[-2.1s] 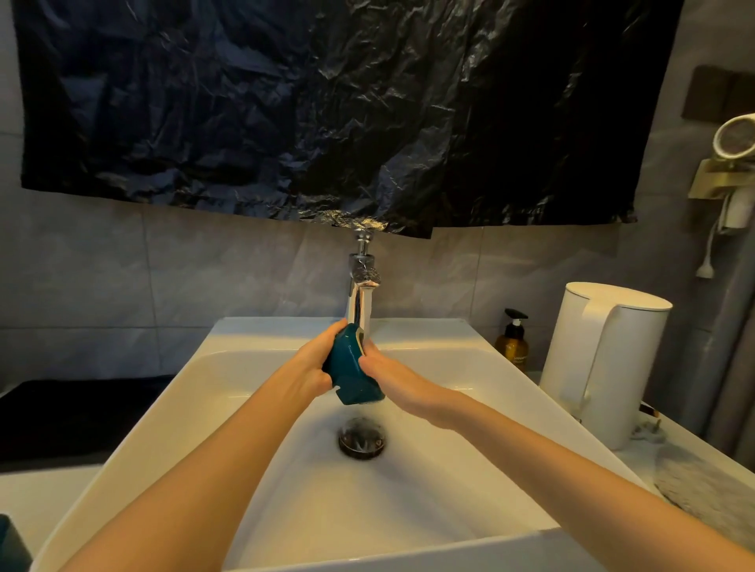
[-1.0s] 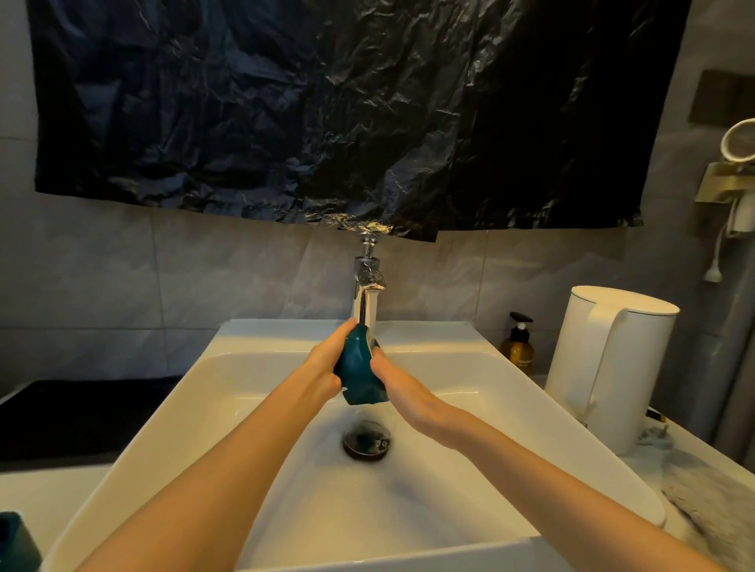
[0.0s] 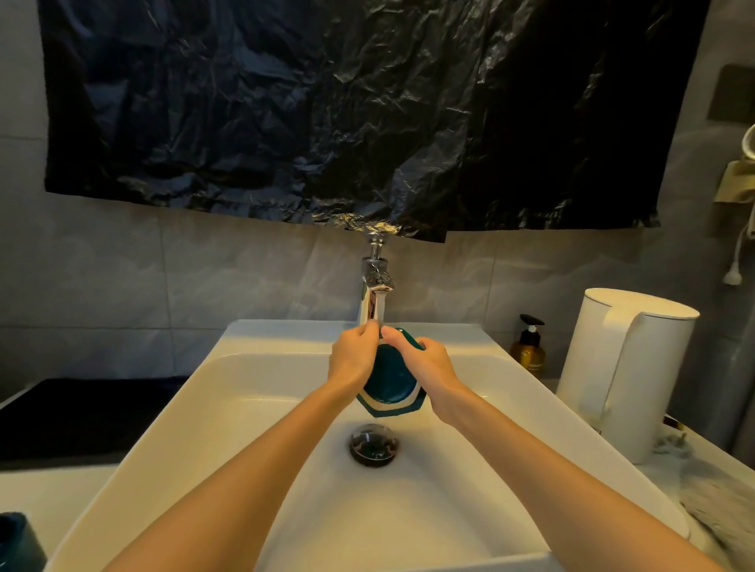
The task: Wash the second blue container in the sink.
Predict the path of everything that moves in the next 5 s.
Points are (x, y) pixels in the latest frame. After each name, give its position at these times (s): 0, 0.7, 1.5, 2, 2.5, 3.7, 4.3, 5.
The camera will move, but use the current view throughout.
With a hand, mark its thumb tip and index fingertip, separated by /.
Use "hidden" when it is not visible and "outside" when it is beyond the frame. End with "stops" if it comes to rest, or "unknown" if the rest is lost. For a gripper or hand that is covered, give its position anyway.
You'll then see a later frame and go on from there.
teal faceted ceramic container: (392, 375) (375, 361) (366, 360) (346, 384) (348, 389) (367, 352) (397, 356) (398, 355)
left hand: (370, 314)/(386, 333) (388, 338)/(389, 353) (355, 335)/(363, 315) (345, 355)/(344, 354) (352, 356)/(349, 358) (362, 339)/(371, 310) (386, 380)/(383, 358) (378, 362)/(378, 363)
right hand: (384, 325)/(394, 344) (352, 384)/(380, 352) (386, 343)/(379, 333) (362, 364)/(367, 380) (366, 372)/(373, 386) (356, 375)/(347, 371) (417, 346)/(423, 343) (420, 348)/(431, 338)

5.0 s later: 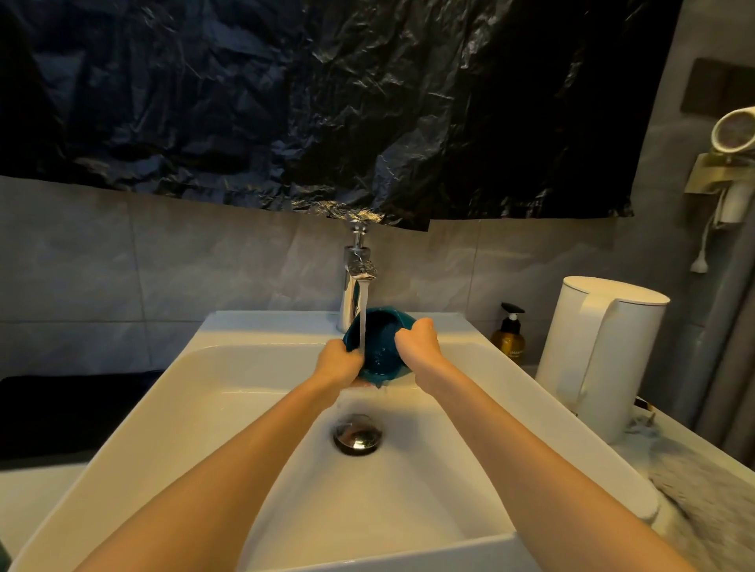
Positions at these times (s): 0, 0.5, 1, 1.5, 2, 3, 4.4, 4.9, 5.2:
teal faceted ceramic container: (381, 344) (379, 343) (363, 354) (365, 350) (366, 352) (391, 342) (170, 356) outside outside
left hand: (361, 351)/(362, 352) (376, 343)/(362, 325) (357, 355)/(341, 351) (349, 344)/(335, 342) (351, 346)/(346, 346) (382, 355)/(376, 314) (72, 339)/(76, 327) outside outside
right hand: (403, 336)/(414, 327) (408, 327)/(395, 318) (372, 347)/(369, 326) (370, 230)/(351, 210) (394, 291)/(383, 270) (410, 357)/(415, 319) (191, 353)/(194, 363) outside outside

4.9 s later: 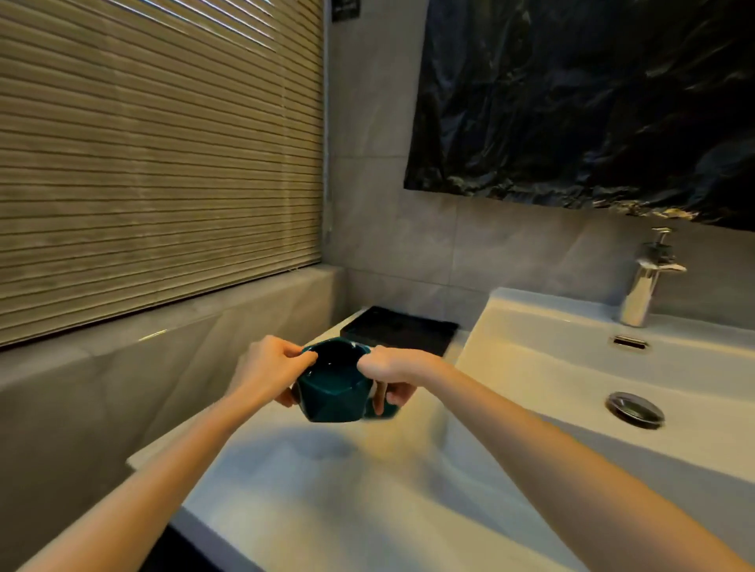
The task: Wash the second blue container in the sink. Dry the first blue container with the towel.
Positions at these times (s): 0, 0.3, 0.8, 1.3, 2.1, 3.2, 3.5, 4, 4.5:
teal faceted ceramic container: (335, 381) (314, 431) (319, 442) (319, 442) (319, 442) hidden hidden hidden hidden
teal faceted ceramic container: (383, 408) (383, 408) (383, 408) (377, 389) (478, 278) (698, 332) (700, 346) (722, 359) (717, 367)
left hand: (311, 352)/(319, 361) (287, 401)/(283, 426) (297, 393)/(294, 397) (351, 366)/(341, 355) (479, 281)/(466, 270) (689, 352)/(710, 292) (711, 346)/(717, 311) (748, 359)/(723, 362) (734, 359)/(713, 365)
right hand: (369, 366)/(369, 396) (343, 409)/(347, 430) (341, 385)/(359, 410) (392, 379)/(397, 389) (517, 263)/(513, 257) (749, 343)/(753, 309) outside outside outside

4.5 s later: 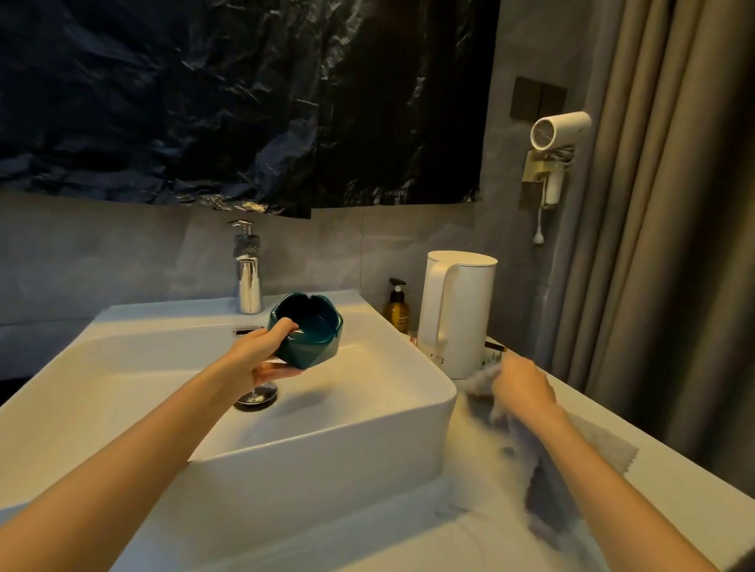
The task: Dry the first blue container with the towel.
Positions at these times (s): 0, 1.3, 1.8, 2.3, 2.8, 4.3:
teal faceted ceramic container: (307, 330) (248, 300) (257, 288) (252, 301) (232, 301) (230, 303)
gray fluffy towel: (554, 454) (264, 288) (264, 261) (253, 280) (220, 273) (223, 266)
left hand: (298, 326)/(294, 333) (262, 301)/(238, 276) (265, 323)/(258, 249) (257, 306)/(245, 280) (241, 301)/(230, 282) (240, 300)/(235, 282)
right hand: (502, 380)/(502, 369) (280, 289)/(291, 261) (275, 295)/(297, 265) (282, 283)/(284, 252) (270, 300)/(247, 274) (245, 305)/(230, 300)

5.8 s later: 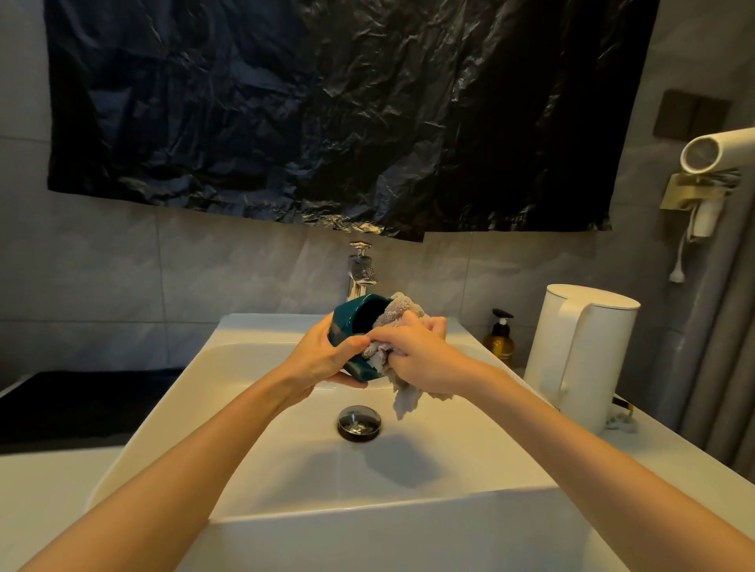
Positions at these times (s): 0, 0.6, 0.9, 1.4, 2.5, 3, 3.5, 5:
teal faceted ceramic container: (360, 336) (355, 334) (359, 338) (359, 344) (365, 333) (387, 338) (377, 354) (386, 352)
gray fluffy towel: (398, 342) (391, 317) (386, 318) (390, 310) (435, 348) (476, 334) (413, 379) (434, 388)
left hand: (373, 335)/(362, 315) (369, 330)/(358, 316) (371, 331)/(363, 318) (377, 341)/(370, 326) (364, 332)/(362, 314) (378, 335)/(375, 317) (385, 346)/(383, 325) (383, 342)/(382, 330)
right hand: (392, 342)/(352, 343) (379, 330)/(336, 316) (377, 349)/(354, 345) (399, 367)/(361, 348) (453, 297)/(425, 288) (508, 254)/(510, 267) (404, 326)/(393, 292) (418, 324)/(401, 331)

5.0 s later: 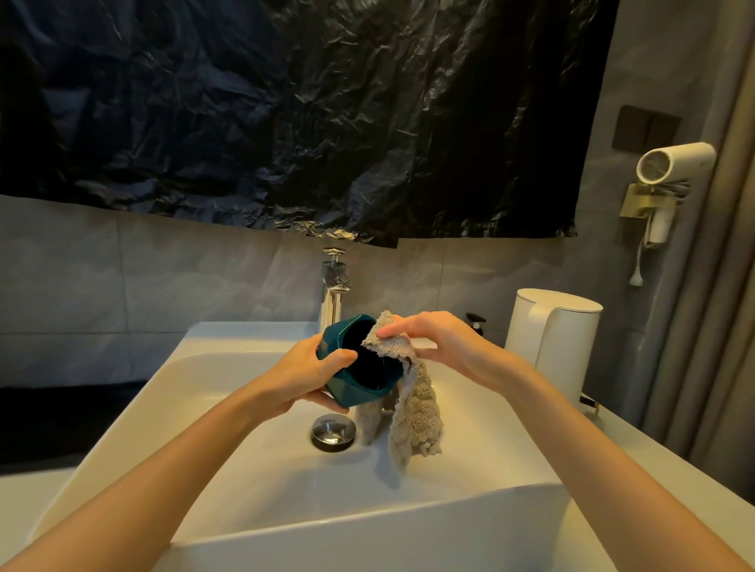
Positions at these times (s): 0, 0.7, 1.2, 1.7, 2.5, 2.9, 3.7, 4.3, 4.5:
teal faceted ceramic container: (360, 360) (357, 357) (361, 359) (366, 364) (370, 384) (368, 386) (407, 327) (416, 350) (416, 357)
gray fluffy towel: (407, 395) (406, 404) (420, 399) (425, 406) (413, 402) (420, 410) (447, 392) (437, 391) (464, 398)
left hand: (356, 349)/(356, 337) (359, 354)/(356, 328) (360, 358)/(359, 335) (364, 354)/(361, 340) (362, 362)/(366, 366) (361, 364)/(364, 367) (404, 332)/(386, 298) (402, 343)/(409, 309) (404, 349)/(414, 315)
right hand: (390, 331)/(374, 339) (383, 330)/(381, 336) (374, 323)/(384, 331) (372, 330)/(386, 338) (364, 349)/(350, 322) (379, 357)/(372, 339) (445, 312)/(447, 297) (435, 339)/(424, 310) (433, 328)/(449, 325)

